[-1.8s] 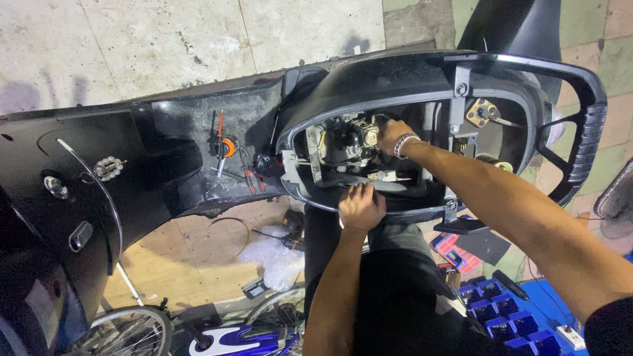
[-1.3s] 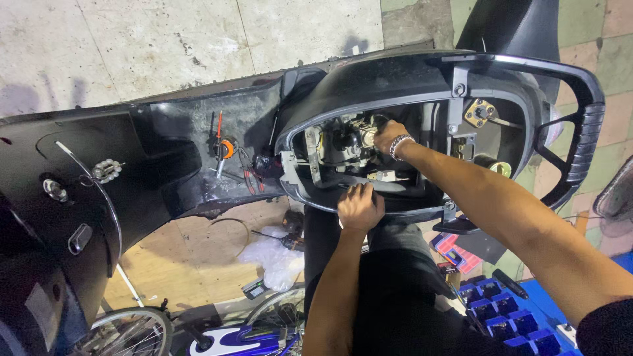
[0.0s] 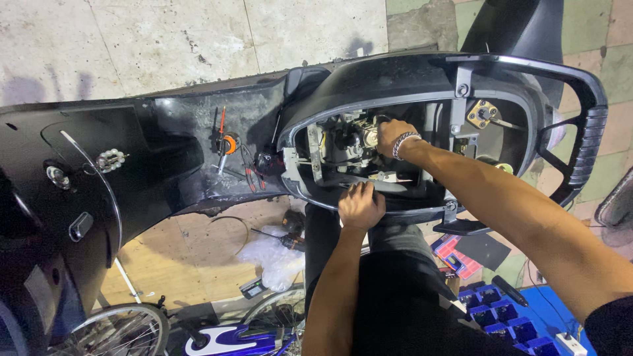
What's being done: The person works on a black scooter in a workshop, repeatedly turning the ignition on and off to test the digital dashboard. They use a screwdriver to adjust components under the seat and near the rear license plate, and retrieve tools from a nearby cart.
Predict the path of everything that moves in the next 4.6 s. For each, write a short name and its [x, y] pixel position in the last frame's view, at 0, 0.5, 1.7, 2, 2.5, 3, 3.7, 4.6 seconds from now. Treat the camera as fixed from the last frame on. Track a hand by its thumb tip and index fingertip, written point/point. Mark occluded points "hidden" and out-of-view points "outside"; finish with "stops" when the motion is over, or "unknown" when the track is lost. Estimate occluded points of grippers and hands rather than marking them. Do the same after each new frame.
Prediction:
yellow-handled screwdriver: hidden hidden hidden hidden hidden [334, 187] [297, 200] [292, 194]
left hand: [378, 193]/[369, 186] [378, 193]/[370, 186] [378, 194]/[370, 185] [378, 195]/[369, 183] [379, 194]/[367, 183] [324, 196]/[317, 190] [155, 121]/[89, 90] outside
right hand: [381, 144]/[386, 138] [381, 144]/[384, 136] [379, 134]/[390, 131] [378, 133]/[385, 132] [375, 165]/[384, 159] [336, 191]/[338, 183] [311, 205]/[312, 199] [309, 201]/[312, 193]

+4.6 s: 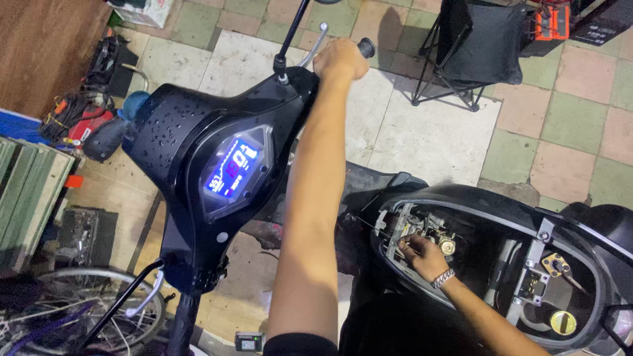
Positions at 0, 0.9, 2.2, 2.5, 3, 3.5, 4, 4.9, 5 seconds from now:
yellow-handled screwdriver: [390, 236] [396, 240] [375, 271] [378, 268] [381, 271] [399, 271] [368, 283] hidden hidden
left hand: [356, 62]/[350, 55] [377, 136]/[363, 112] [196, 292]/[177, 299] [199, 291]/[159, 286] [204, 294]/[157, 295] [412, 316]/[415, 318] [378, 304]/[378, 305] [352, 288]/[353, 292] [353, 291]/[354, 295]
right hand: [402, 247]/[403, 245] [400, 249]/[402, 246] [385, 304]/[386, 303] [392, 300]/[392, 299] [396, 303]/[396, 302] [426, 307]/[418, 300] [392, 323]/[387, 323] [396, 341]/[396, 338] [397, 344]/[397, 342]

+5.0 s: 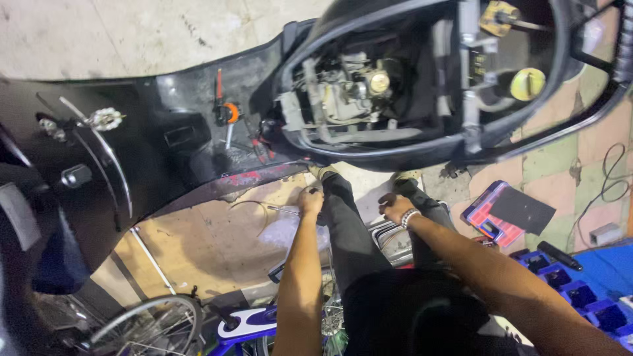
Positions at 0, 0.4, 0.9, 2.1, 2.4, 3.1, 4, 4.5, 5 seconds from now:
left hand: [318, 191]/[322, 192] [392, 190]/[381, 189] [451, 192]/[442, 189] [510, 168]/[500, 168] [495, 150]/[481, 148] [535, 71]/[529, 62] [424, 74]/[415, 75] [403, 79]/[406, 73] [402, 83]/[402, 77]
right hand: [381, 208]/[380, 205] [435, 214]/[430, 209] [474, 221]/[469, 218] [527, 158]/[521, 155] [512, 144]/[510, 142] [433, 98]/[428, 98] [435, 71]/[428, 72] [430, 71]/[428, 74] [436, 78]/[436, 76]

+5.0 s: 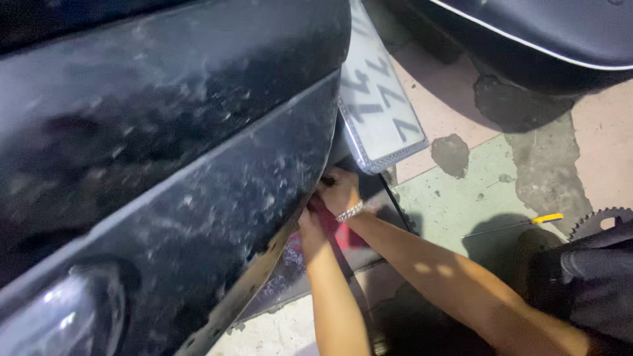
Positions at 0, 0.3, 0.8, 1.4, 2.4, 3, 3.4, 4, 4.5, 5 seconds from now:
right hand: [314, 179]/[316, 174] [308, 174]/[306, 153] [306, 177]/[307, 167] [311, 180]/[314, 176] [308, 172]/[300, 183] [305, 169]/[307, 186] [308, 165]/[305, 173] [308, 173]/[306, 179] [308, 173]/[306, 176] [308, 163]/[308, 176]

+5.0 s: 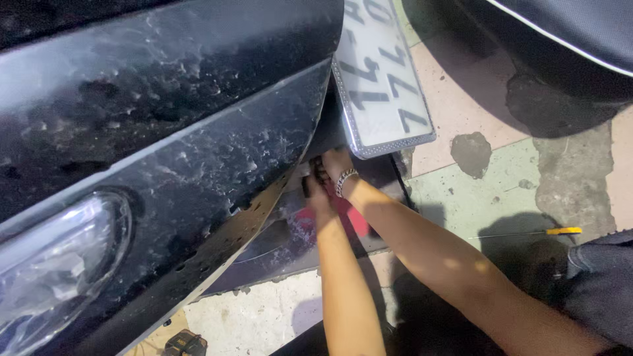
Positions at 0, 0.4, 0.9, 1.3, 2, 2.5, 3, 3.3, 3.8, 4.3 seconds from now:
left hand: [308, 164]/[317, 160] [310, 166]/[320, 159] [310, 163]/[316, 156] [308, 163]/[315, 156] [308, 164]/[318, 157] [303, 166]/[313, 160] [303, 171]/[312, 164] [304, 168]/[312, 160] [312, 175]/[318, 164] outside/[264, 344]
right hand: [326, 146]/[325, 159] [322, 143]/[317, 153] [325, 146]/[322, 153] [322, 148]/[317, 154] [323, 143]/[324, 155] [320, 151]/[318, 159] [311, 157]/[312, 157] [313, 161]/[315, 164] [320, 147]/[321, 149] outside

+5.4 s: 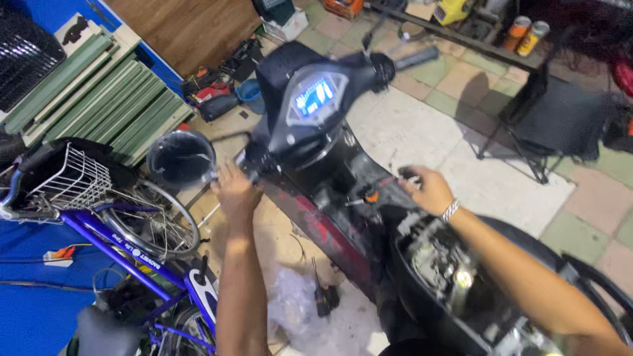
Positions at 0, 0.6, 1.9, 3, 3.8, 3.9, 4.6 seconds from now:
left hand: [266, 186]/[233, 161] [254, 173]/[238, 156] [256, 170]/[237, 146] [253, 175]/[240, 165] [254, 165]/[232, 145] [260, 173]/[234, 154] [370, 270]/[366, 266]
right hand: [402, 182]/[405, 171] [406, 92]/[387, 56] [407, 81]/[392, 49] [406, 89]/[386, 59] [402, 82]/[401, 43] [401, 110]/[416, 71] [405, 282]/[416, 269]

